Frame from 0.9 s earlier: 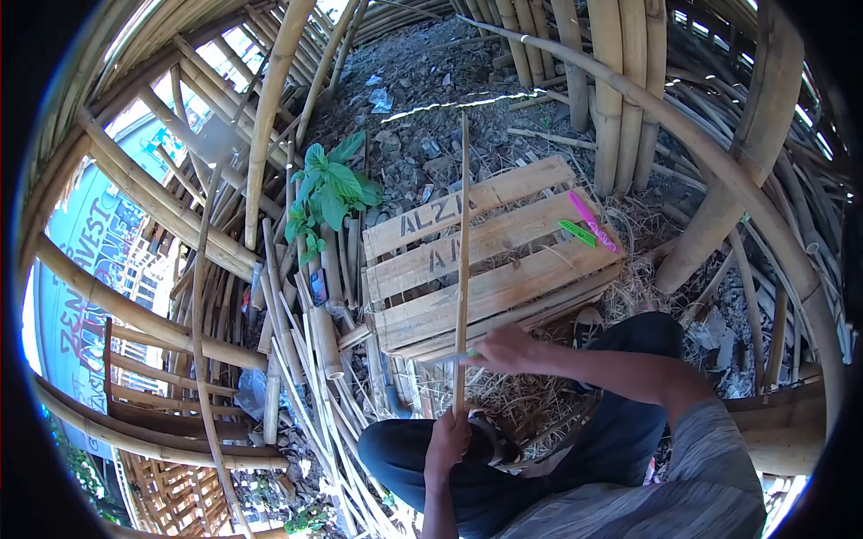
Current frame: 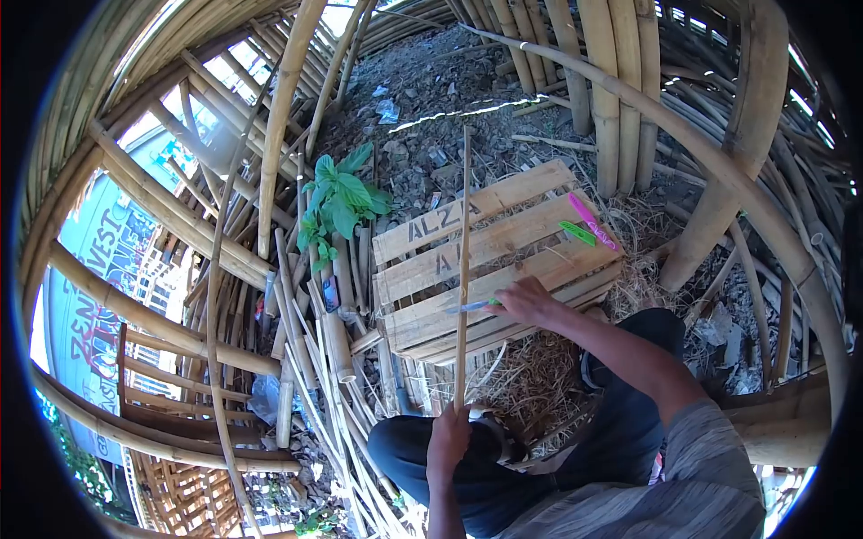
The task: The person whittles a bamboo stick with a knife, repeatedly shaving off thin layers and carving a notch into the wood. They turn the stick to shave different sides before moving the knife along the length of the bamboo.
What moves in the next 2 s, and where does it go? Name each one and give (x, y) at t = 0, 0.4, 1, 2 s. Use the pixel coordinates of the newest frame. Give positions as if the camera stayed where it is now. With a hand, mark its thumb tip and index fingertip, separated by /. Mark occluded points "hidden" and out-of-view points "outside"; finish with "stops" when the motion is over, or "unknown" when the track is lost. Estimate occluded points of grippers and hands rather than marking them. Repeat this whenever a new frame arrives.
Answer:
green-handled knife: (488, 305) (473, 341) (471, 366) (473, 358)
right hand: (486, 310)/(506, 304) (475, 351)/(495, 336) (470, 370)/(495, 365) (473, 366)/(493, 354)

